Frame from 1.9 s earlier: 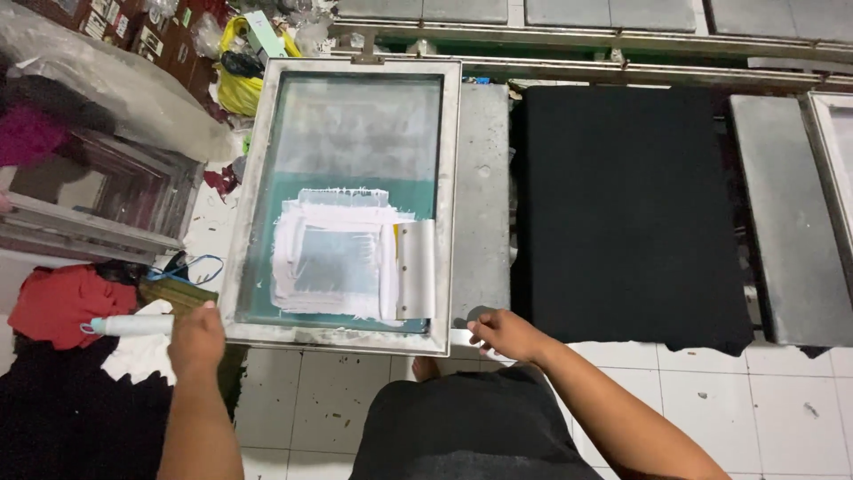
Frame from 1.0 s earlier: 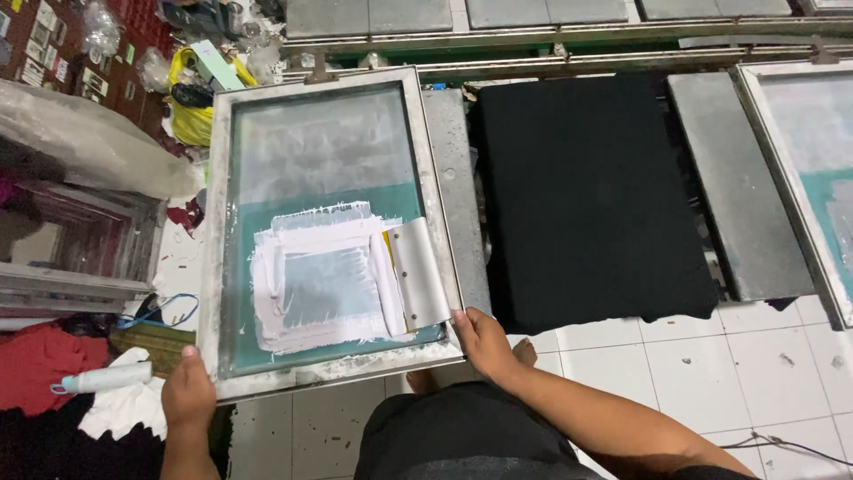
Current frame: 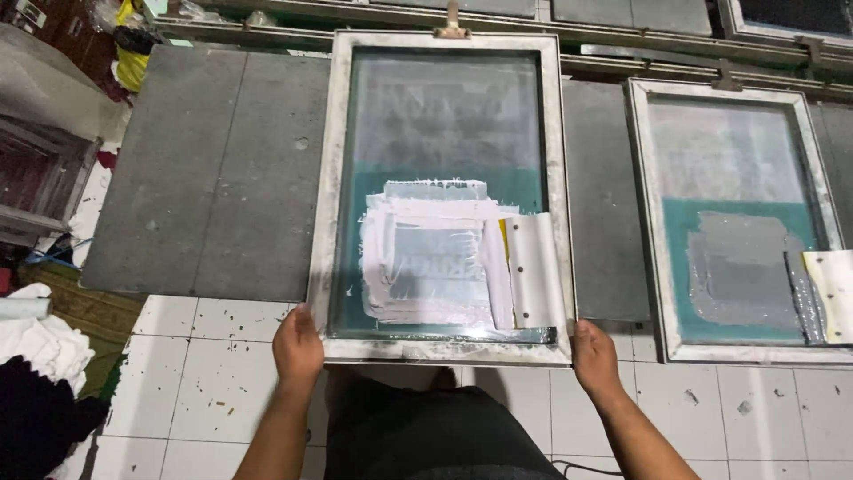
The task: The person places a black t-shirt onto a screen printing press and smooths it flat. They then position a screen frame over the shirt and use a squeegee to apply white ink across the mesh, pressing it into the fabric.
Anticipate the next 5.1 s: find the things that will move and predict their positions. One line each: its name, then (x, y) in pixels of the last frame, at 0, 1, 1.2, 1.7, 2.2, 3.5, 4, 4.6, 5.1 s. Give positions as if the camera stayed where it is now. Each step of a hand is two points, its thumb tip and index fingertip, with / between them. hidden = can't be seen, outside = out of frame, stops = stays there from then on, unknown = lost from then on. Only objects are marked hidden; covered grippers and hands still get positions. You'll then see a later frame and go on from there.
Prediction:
left hand: (300, 308)/(312, 325) (321, 289)/(336, 313) (310, 284)/(326, 308) (310, 286)/(325, 310) (307, 288)/(324, 309) (314, 307)/(328, 330) (316, 309)/(312, 342) (318, 308)/(320, 342) (315, 305)/(323, 341)
right hand: (582, 321)/(570, 347) (586, 307)/(574, 334) (574, 308)/(564, 334) (572, 312)/(560, 337) (574, 308)/(553, 322) (562, 298)/(553, 307) (562, 297)/(556, 321) (560, 291)/(559, 318) (565, 266)/(570, 280)

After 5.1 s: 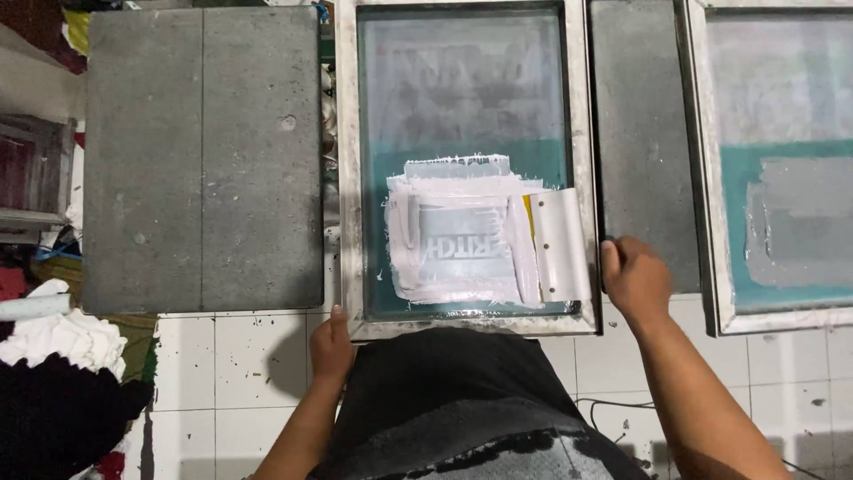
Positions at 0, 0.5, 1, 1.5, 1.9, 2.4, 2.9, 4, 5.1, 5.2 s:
metal squeegee with yellow blade: (556, 245) (556, 244) (551, 242) (484, 209) (475, 191) (470, 266) (474, 265) (435, 215) (474, 198) (473, 215)
left hand: (331, 307)/(345, 343) (331, 307)/(347, 342) (340, 303)/(342, 330) (448, 217)/(455, 175) (452, 201)/(448, 182) (442, 284)/(436, 273) (453, 278)/(441, 256) (430, 244)/(408, 238) (441, 203)/(435, 203) (439, 231)/(435, 226)
right hand: (607, 245)/(611, 257) (573, 232)/(587, 236) (558, 238)/(570, 238) (510, 223)/(519, 206) (490, 205)/(503, 191) (496, 286)/(495, 270) (498, 269)/(508, 258) (459, 199)/(457, 188) (501, 205)/(504, 197) (499, 230)/(499, 220)

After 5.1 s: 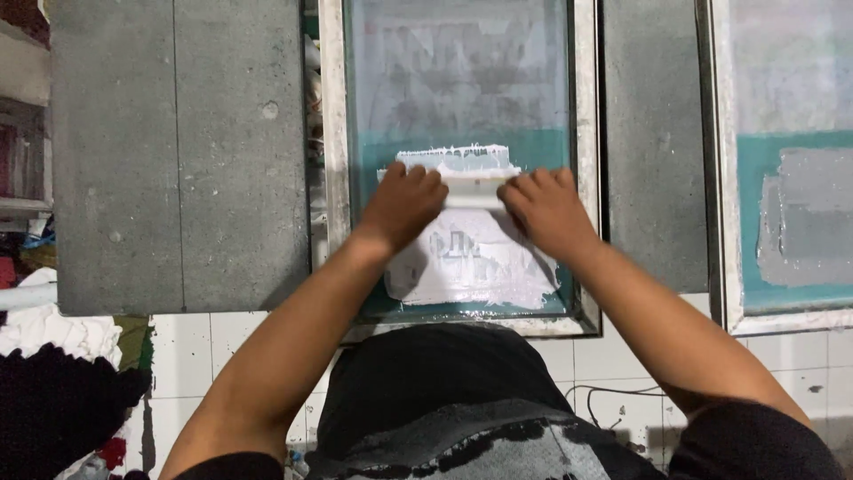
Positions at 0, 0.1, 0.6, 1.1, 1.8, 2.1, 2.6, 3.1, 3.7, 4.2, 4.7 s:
metal squeegee with yellow blade: (473, 193) (473, 211) (474, 275) (465, 200) (466, 264) (472, 224) (470, 275) (465, 195) (469, 275) (463, 224) (459, 225)
left hand: (437, 199)/(432, 199) (435, 228)/(431, 223) (440, 290)/(433, 273) (430, 205)/(422, 190) (432, 286)/(426, 277) (436, 232)/(428, 224) (434, 293)/(427, 285) (425, 205)/(418, 208) (432, 293)/(426, 275) (427, 247)/(424, 234) (419, 242)/(417, 228)
right hand: (503, 203)/(506, 194) (500, 229)/(500, 219) (503, 287)/(507, 270) (491, 208)/(497, 190) (496, 290)/(494, 275) (507, 236)/(508, 219) (498, 302)/(498, 287) (493, 219)/(504, 208) (500, 289)/(506, 277) (489, 249)/(492, 235) (490, 241)/(500, 229)

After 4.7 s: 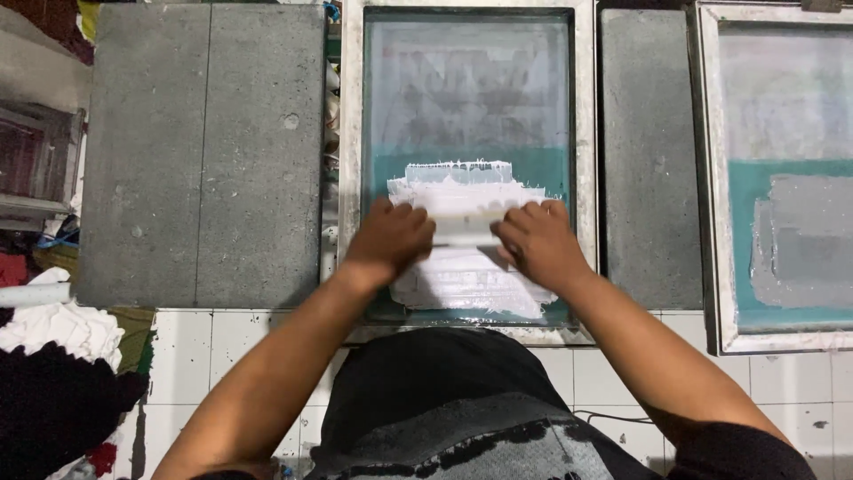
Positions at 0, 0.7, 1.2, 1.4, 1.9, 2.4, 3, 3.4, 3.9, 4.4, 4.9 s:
metal squeegee with yellow blade: (464, 231) (464, 281) (480, 206) (479, 203) (488, 267) (468, 201) (468, 280) (469, 199) (466, 186) stops
left hand: (425, 247)/(424, 232) (423, 304)/(424, 283) (447, 223)/(447, 207) (454, 220)/(449, 206) (462, 267)/(460, 271) (443, 211)/(440, 209) (447, 284)/(439, 277) (451, 206)/(442, 192) (450, 195)/(443, 179) stops
right hand: (493, 246)/(503, 236) (491, 298)/(500, 288) (502, 219)/(510, 208) (497, 219)/(502, 206) (502, 287)/(506, 270) (477, 216)/(484, 203) (478, 288)/(482, 278) (474, 208)/(489, 194) (473, 195)/(486, 180) stops

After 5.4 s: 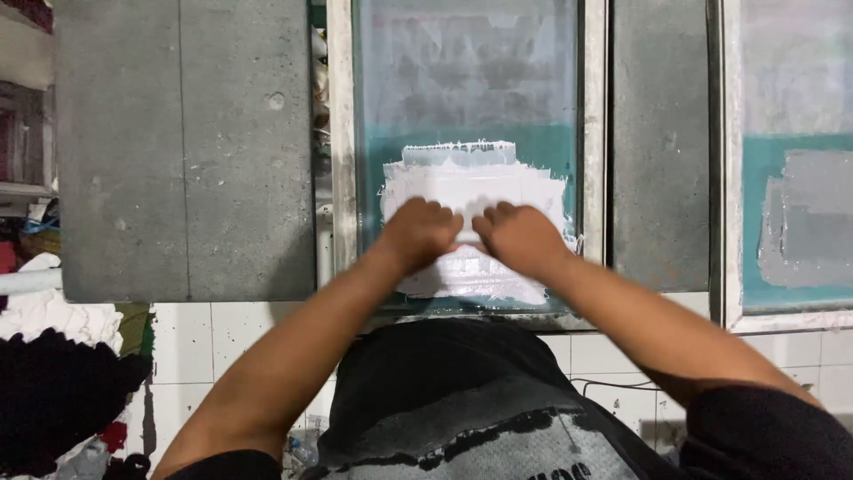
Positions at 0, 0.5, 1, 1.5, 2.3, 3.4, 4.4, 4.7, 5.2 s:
metal squeegee with yellow blade: (468, 235) (471, 273) (466, 189) (480, 282) (455, 261) (475, 280) (462, 277) (475, 201) (472, 270)
left hand: (454, 240)/(446, 228) (456, 278)/(447, 265) (454, 199)/(441, 187) (466, 287)/(459, 278) (445, 268)/(433, 261) (465, 288)/(453, 279) (451, 282)/(442, 274) (462, 217)/(453, 198) (455, 267)/(452, 271)
right hand: (480, 246)/(487, 231) (483, 280)/(491, 267) (476, 200)/(484, 183) (495, 285)/(502, 282) (467, 266)/(473, 262) (490, 287)/(495, 281) (474, 283)/(479, 276) (483, 217)/(494, 201) (480, 276)/(487, 272)

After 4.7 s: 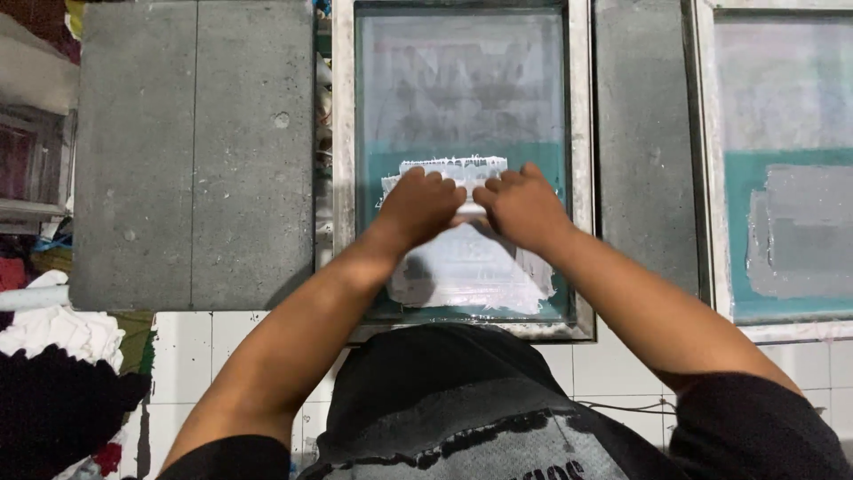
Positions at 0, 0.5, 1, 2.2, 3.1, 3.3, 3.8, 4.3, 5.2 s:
metal squeegee with yellow blade: (469, 208) (467, 275) (472, 206) (472, 206) (471, 201) (466, 193) (468, 243) (476, 257) (475, 292)
left hand: (457, 223)/(448, 205) (451, 273)/(448, 276) (459, 217)/(449, 201) (464, 217)/(449, 203) (465, 214)/(448, 199) (449, 206)/(437, 188) (451, 250)/(438, 238) (458, 265)/(441, 250) (465, 300)/(447, 289)
right hand: (477, 223)/(487, 207) (475, 281)/(481, 277) (484, 218)/(491, 203) (483, 212)/(489, 202) (481, 218)/(489, 199) (483, 209)/(488, 189) (484, 248)/(491, 237) (492, 268)/(499, 252) (495, 305)/(501, 292)

